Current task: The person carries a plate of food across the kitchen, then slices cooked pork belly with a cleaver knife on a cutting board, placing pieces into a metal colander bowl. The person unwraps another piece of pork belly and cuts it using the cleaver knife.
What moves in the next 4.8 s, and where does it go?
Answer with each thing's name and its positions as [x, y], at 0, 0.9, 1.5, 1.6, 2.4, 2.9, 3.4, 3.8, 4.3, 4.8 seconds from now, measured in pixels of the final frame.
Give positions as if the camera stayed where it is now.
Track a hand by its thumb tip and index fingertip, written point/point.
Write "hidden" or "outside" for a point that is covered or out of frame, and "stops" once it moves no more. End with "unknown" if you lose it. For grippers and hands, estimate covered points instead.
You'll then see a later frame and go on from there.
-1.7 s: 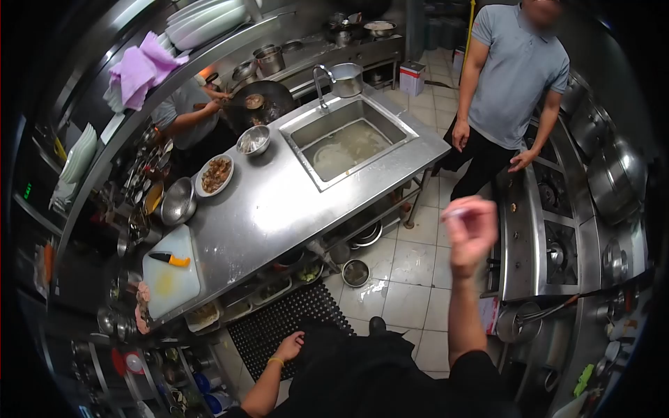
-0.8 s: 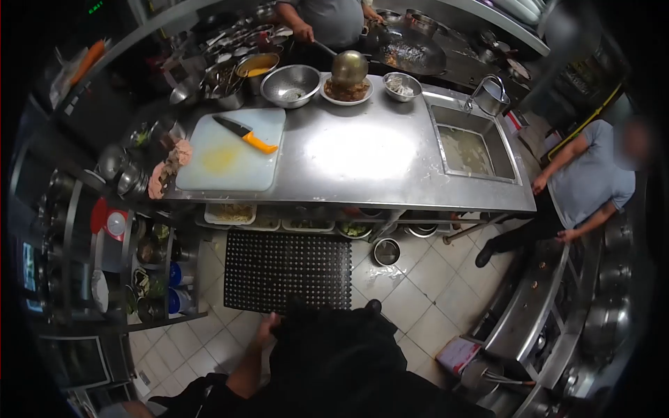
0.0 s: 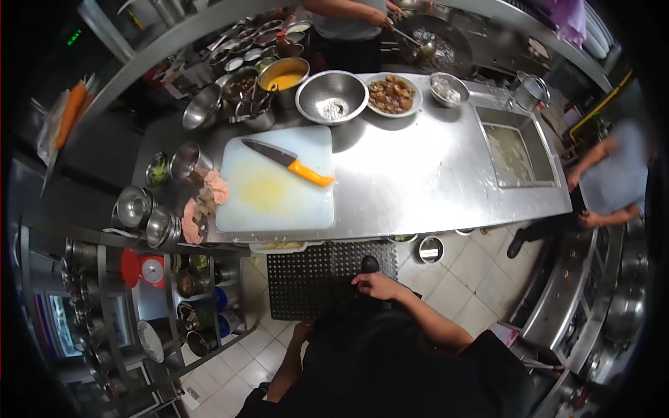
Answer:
white plate of braised food: [392, 95] [392, 95] [392, 95] [392, 95] [392, 95] [393, 97] [387, 152] [261, 294] [235, 410] outside
left hand: [308, 323]/[311, 319] [301, 270]/[305, 266] [320, 269]/[323, 265] [316, 277]/[321, 274] [360, 269]/[367, 264] [337, 300]/[338, 288] [359, 252]/[342, 233] [286, 325]/[267, 315] [264, 410]/[259, 412] outside
right hand: [363, 289]/[354, 282] [369, 286]/[369, 276] [395, 310]/[398, 303] [390, 303]/[393, 296] [402, 143]/[395, 149] [401, 120]/[401, 115] [423, 170]/[414, 160] [302, 263]/[284, 251] [225, 381]/[225, 381] outside

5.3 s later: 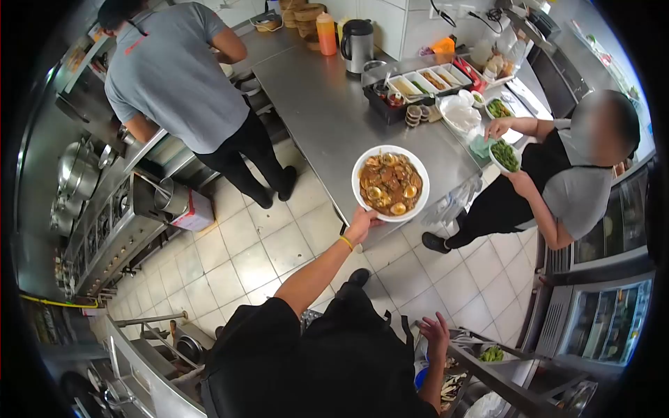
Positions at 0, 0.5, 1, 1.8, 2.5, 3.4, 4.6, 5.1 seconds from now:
left hand: [377, 212]/[378, 201] [330, 325]/[338, 306] [219, 319]/[219, 319] [248, 305]/[251, 307] [249, 320]/[257, 318] [444, 305]/[433, 311] unknown
right hand: [437, 323]/[437, 313] [369, 319]/[371, 300] [297, 331]/[298, 321] [346, 344]/[346, 336] [381, 346]/[383, 337] [454, 301]/[451, 301] unknown

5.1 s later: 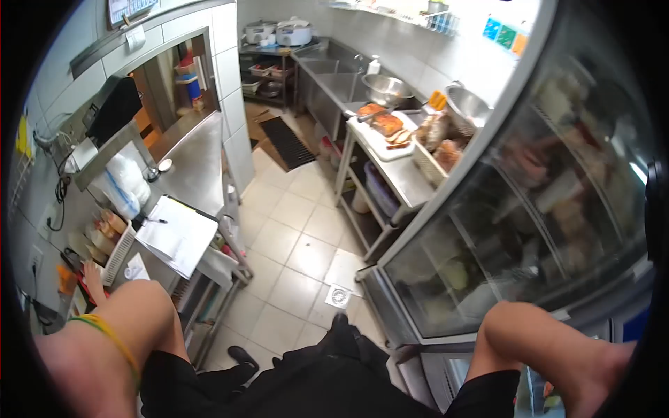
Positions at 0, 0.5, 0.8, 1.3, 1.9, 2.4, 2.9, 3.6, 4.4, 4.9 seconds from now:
steel cleaver: [372, 114] [372, 114] [372, 114] [378, 111] [383, 114] [386, 113] [386, 115] [393, 124] [383, 109] [383, 109]
large pork belly slab: [383, 120] [383, 120] [383, 120] [383, 120] [382, 121] [382, 122] [381, 128] [405, 136] stops
left hand: outside [290, 59]/[299, 45] [295, 37]/[301, 29] [339, 86]/[343, 84] [362, 106]/[383, 104] [367, 105]/[384, 102] [370, 106]/[383, 106] [362, 109]/[371, 103] [360, 110]/[373, 106] [359, 103]/[368, 101]

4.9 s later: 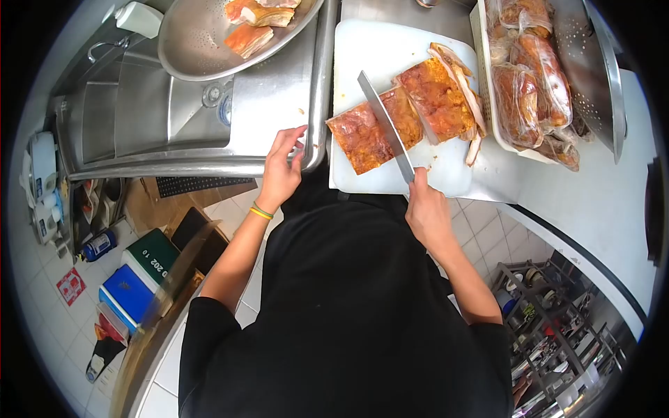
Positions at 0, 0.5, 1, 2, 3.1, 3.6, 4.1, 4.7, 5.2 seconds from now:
steel cleaver: [386, 125] [385, 124] [365, 94] [390, 126] [391, 124] [389, 134] [386, 111] [402, 118] [392, 116]
thick pork belly block: [360, 138] [366, 139] [375, 143] [361, 139] [377, 137] [375, 134] [360, 142] [371, 145] [376, 145]
left hand: [300, 156]/[309, 127] [342, 142]/[350, 119] [360, 117]/[357, 101] [385, 73]/[407, 65] [369, 122]/[369, 113] [368, 120]/[369, 109] [348, 145]/[393, 136] [346, 147]/[388, 137] [368, 116]/[369, 108]
right hand: [414, 192]/[416, 179] [415, 195]/[416, 177] [408, 160]/[406, 143] [407, 154]/[412, 143] [418, 184]/[425, 171] [404, 190]/[413, 173] [416, 157]/[422, 146] [427, 169]/[432, 158] [423, 177]/[429, 165]

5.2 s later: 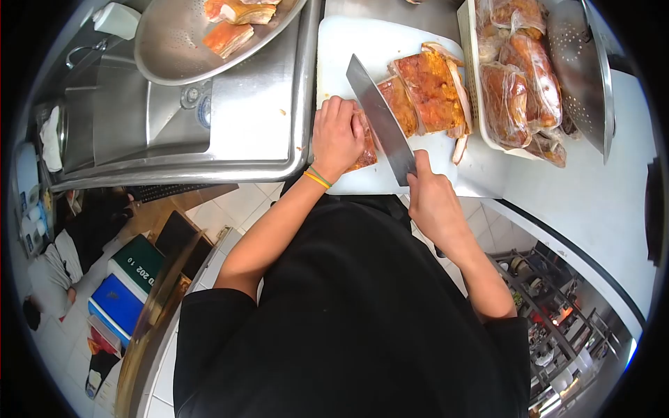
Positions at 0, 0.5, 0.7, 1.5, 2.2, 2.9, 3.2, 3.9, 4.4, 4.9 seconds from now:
steel cleaver: [380, 118] [367, 111] [377, 129] [376, 126] [375, 133] [370, 127] [365, 133] [399, 131] [361, 160] [363, 163]
thick pork belly block: [363, 147] [361, 151] [362, 148] [367, 148] [328, 158] [354, 158] [364, 160] [353, 156] [348, 161] [345, 155]
left hand: [355, 118]/[355, 110] [355, 118]/[355, 112] [354, 121]/[357, 113] [368, 154]/[375, 116] [330, 151]/[313, 133] [349, 138]/[346, 126] [355, 141]/[364, 130] [343, 132]/[343, 124] [340, 136]/[339, 128] [349, 138]/[345, 122]
right hand: [412, 181]/[418, 168] [397, 175]/[399, 159] [408, 197]/[410, 180] [398, 173]/[402, 162] [397, 185]/[402, 175] [397, 202]/[399, 185] [404, 199]/[404, 179] [422, 203]/[425, 193] [396, 231]/[397, 220] [391, 232]/[393, 222]

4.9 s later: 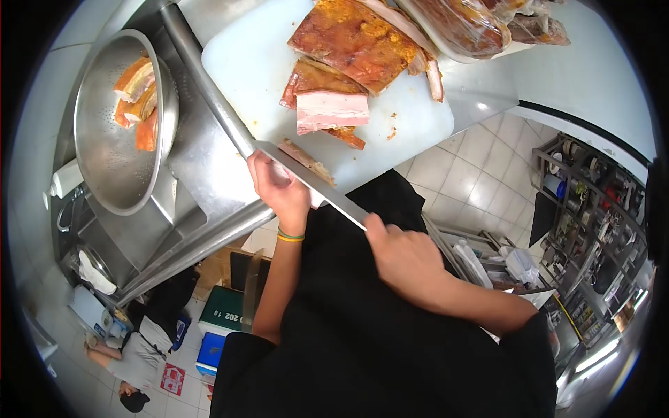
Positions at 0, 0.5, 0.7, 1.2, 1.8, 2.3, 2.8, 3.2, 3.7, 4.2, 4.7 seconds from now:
steel cleaver: [314, 184] [295, 158] [295, 139] [314, 131] [300, 134] [421, 124] [433, 161] [371, 190] [425, 162] [555, 206] [414, 116]
thick pork belly block: [299, 178] [307, 180] [303, 181] [273, 153] [66, 143] [111, 111] stops
rectangular pork belly piece: [321, 80] [321, 80] [321, 80] [321, 80] [321, 80] [321, 80] [321, 80] [321, 80] [321, 80] [321, 80] [322, 126]
thin pork trimmings: [332, 112] [332, 112] [332, 112] [332, 112] [332, 112] [332, 112] [344, 149] [339, 160] [340, 94] hidden hidden
left hand: [292, 160]/[277, 148] [294, 167]/[284, 158] [288, 165]/[268, 152] [282, 179]/[255, 121] [83, 147]/[45, 138] [260, 173]/[276, 110] [317, 154]/[345, 127] [314, 163]/[346, 139] [305, 119]/[398, 94] unknown
right hand: [379, 240]/[377, 230] [354, 214]/[350, 197] [350, 185]/[349, 166] [363, 171]/[358, 148] [352, 198]/[352, 184] [432, 199]/[436, 193] [454, 209]/[451, 202] [399, 208]/[386, 196] [464, 216]/[462, 189] [521, 268]/[526, 253] [450, 187]/[453, 176]

